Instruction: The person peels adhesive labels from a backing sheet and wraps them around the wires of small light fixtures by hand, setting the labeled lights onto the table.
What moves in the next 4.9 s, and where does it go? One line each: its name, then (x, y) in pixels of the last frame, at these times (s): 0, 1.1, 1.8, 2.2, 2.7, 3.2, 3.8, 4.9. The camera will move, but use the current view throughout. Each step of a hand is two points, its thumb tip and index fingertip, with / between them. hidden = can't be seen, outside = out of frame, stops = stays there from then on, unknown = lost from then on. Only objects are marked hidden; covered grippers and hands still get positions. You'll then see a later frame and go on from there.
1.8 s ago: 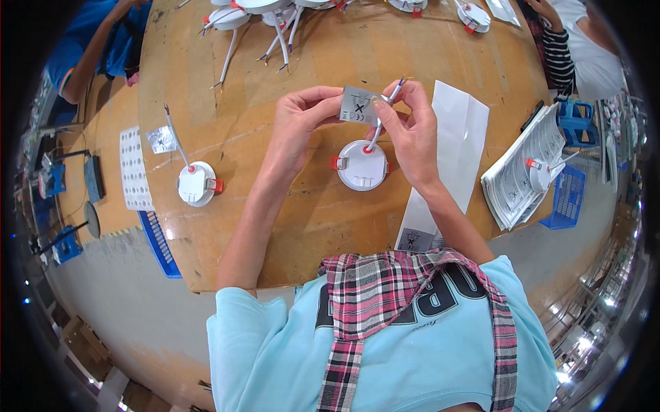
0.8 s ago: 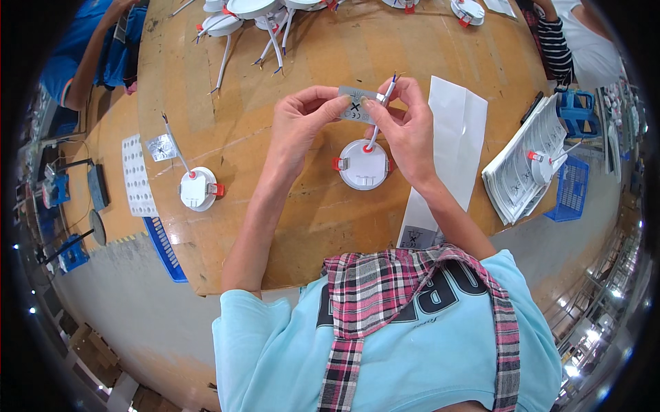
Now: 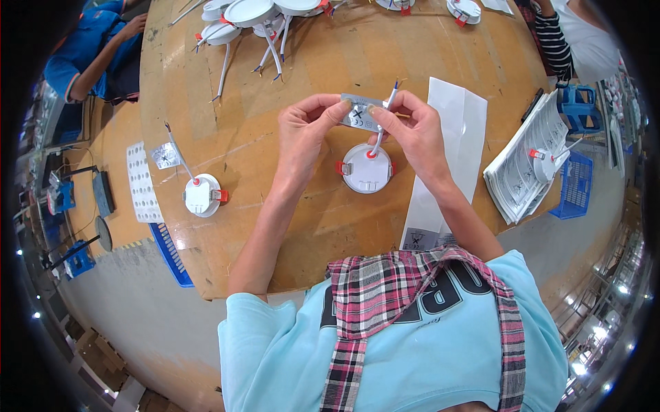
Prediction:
white round downlight with red clips and wire: (367, 168) (377, 153) (351, 207) (358, 210) (356, 217) (352, 197) (291, 187) (229, 166)
silver printed label: (361, 113) (372, 99) (361, 114) (376, 128) (375, 137) (350, 121) (267, 127) (204, 110)
left hand: (344, 104)/(348, 103) (380, 139)/(370, 127) (336, 170)/(319, 185) (353, 184)/(336, 187) (348, 182)/(343, 195) (360, 174)/(363, 165) (286, 171)/(285, 160) (344, 114)/(342, 95)
right hand: (376, 111)/(379, 112) (391, 103)/(396, 111) (411, 91)/(382, 105) (395, 123)/(375, 117) (391, 138)/(368, 120) (378, 128)/(370, 113) (424, 79)/(410, 86) unknown

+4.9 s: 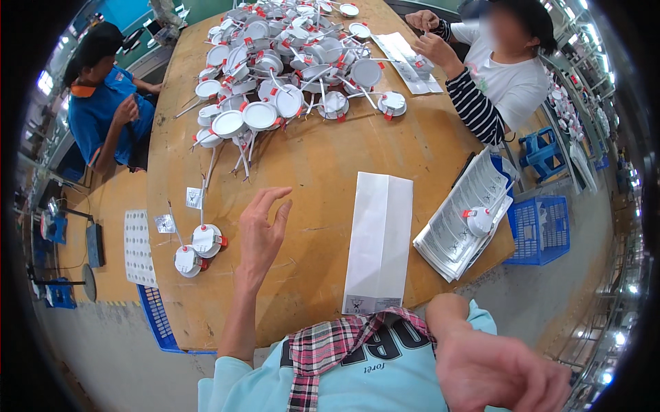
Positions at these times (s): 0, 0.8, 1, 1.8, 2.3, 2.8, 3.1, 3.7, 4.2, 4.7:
white round downlight with red clips and wire: (228, 123) (233, 117) (219, 114) (320, 255) (319, 241) (309, 238) stops
silver printed label: (371, 305) (371, 305) (371, 305) (371, 305) (371, 305) (371, 305) (371, 305) (368, 281) (380, 283) (376, 285)
white glossy backing sheet: (378, 243) (378, 243) (378, 243) (378, 243) (378, 243) (378, 243) (378, 243) (372, 222) (371, 220) (374, 225)
left hand: (287, 206)/(286, 193) (225, 128)/(229, 113) (219, 122)/(219, 106) (332, 261)/(331, 248) (331, 241)/(318, 224) (314, 274)/(307, 253) (347, 283)/(342, 265) (352, 261)/(352, 258) (364, 266)/(359, 258) (359, 264)/(357, 256)

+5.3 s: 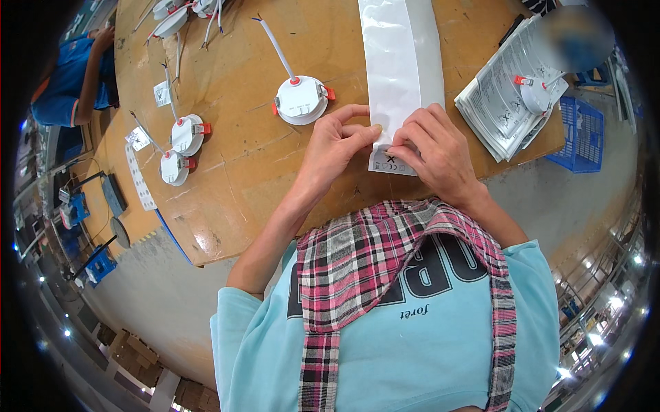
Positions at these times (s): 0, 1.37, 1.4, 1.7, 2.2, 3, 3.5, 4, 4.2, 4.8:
silver printed label: (400, 160) (551, 145) (557, 129) (396, 158) (342, 98) (296, 54) (297, 50) (295, 46) stops
white glossy backing sheet: (403, 74) (413, 94) stops
left hand: (378, 128)/(376, 115) (377, 147)/(365, 121) (379, 151)/(366, 123) (384, 148)/(364, 129) (313, 110)/(300, 88) (274, 61)/(278, 59) (277, 58)/(282, 56) (275, 54)/(279, 50) (273, 53)/(278, 49) (272, 51)/(283, 44)
right hand: (395, 152)/(406, 143) (573, 121)/(571, 115) (564, 113)/(563, 105) (392, 134)/(380, 97) (372, 98)/(376, 95) (323, 42)/(322, 32) (319, 37)/(322, 25) (316, 32)/(322, 20) (316, 29)/(321, 17) (325, 27)/(330, 17)

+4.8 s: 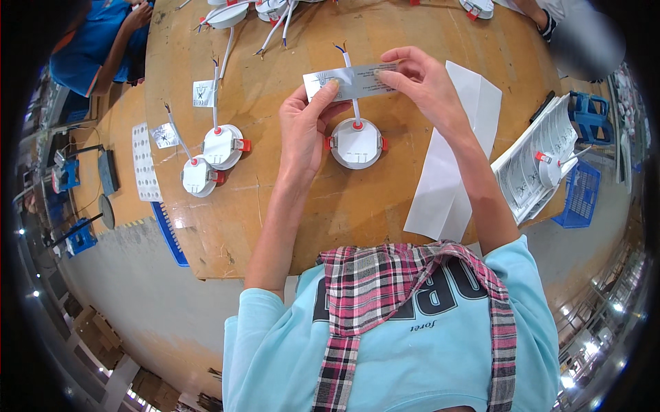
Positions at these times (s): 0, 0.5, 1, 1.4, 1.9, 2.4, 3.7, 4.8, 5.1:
white round downlight with red clips and wire: (356, 143) (356, 143) (346, 124) (355, 129) (353, 129) (348, 130) (356, 125) stops
silver printed label: (352, 82) (350, 78) (372, 67) (381, 72) (387, 75) (378, 71) (383, 72) (390, 67) (386, 66)
left hand: (329, 84)/(338, 79) (334, 79)/(343, 73) (351, 115)/(335, 91) (368, 134)/(357, 108) (368, 135)/(360, 109) (322, 92)/(331, 76) (371, 68)/(380, 66) (368, 63)/(379, 60) (360, 55)/(375, 56)
right hand: (383, 75)/(385, 63) (346, 69)/(354, 70) (378, 54)/(389, 65) (387, 56)/(391, 65) (386, 71)/(391, 77) (394, 75)/(407, 66) (405, 75)/(409, 71) (412, 67)/(414, 66) (411, 67)/(413, 66)

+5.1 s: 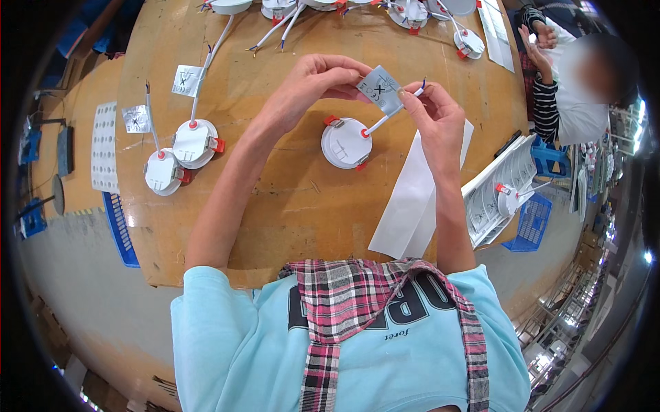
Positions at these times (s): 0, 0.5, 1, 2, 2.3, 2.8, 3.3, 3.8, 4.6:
white round downlight with red clips and wire: (346, 143) (349, 142) (366, 146) (374, 154) (370, 154) (370, 160) (368, 164) stops
silver printed label: (381, 90) (379, 89) (382, 94) (387, 101) (388, 98) (384, 106) (383, 109) stops
left hand: (361, 74)/(371, 78) (370, 73)/(370, 78) (368, 75)/(369, 80) (370, 82)/(373, 91) (365, 68)/(375, 83) (374, 89)/(374, 99) unknown
right hand: (403, 95)/(405, 94) (398, 95)/(402, 89) (398, 96)/(407, 88) (418, 88)/(412, 94) (419, 90)/(411, 94) (416, 92)/(408, 97) (413, 95)/(406, 100) (413, 98)/(407, 104) (411, 96)/(401, 107)

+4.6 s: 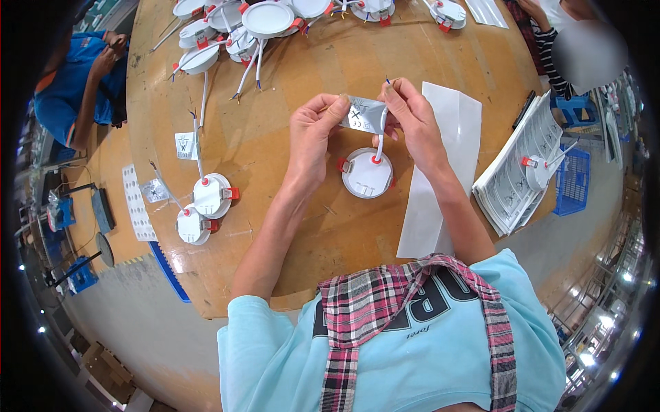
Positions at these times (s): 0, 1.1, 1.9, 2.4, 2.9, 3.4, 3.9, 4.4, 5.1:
white round downlight with red clips and wire: (367, 173) (376, 171) (385, 179) (387, 183) (348, 180) (348, 188) (346, 185) (347, 189) (339, 189)
silver printed label: (363, 115) (370, 118) (381, 127) (383, 128) (355, 118) (360, 126) (357, 128) (361, 136) (358, 136)
left hand: (344, 99)/(350, 108) (355, 107)/(356, 112) (360, 123)/(365, 126) (368, 120)/(373, 125) (341, 107)/(346, 111) (342, 113)/(345, 113) (346, 111)/(348, 114) (346, 121)/(350, 120) (346, 116)/(348, 120)
right hand: (388, 89)/(383, 103) (377, 114)/(379, 104) (392, 117)/(399, 125) (400, 117)/(402, 121) (369, 114)/(363, 116) (368, 133)/(364, 131) (367, 140)/(365, 130) (366, 145)/(364, 137) (366, 128)/(375, 130)

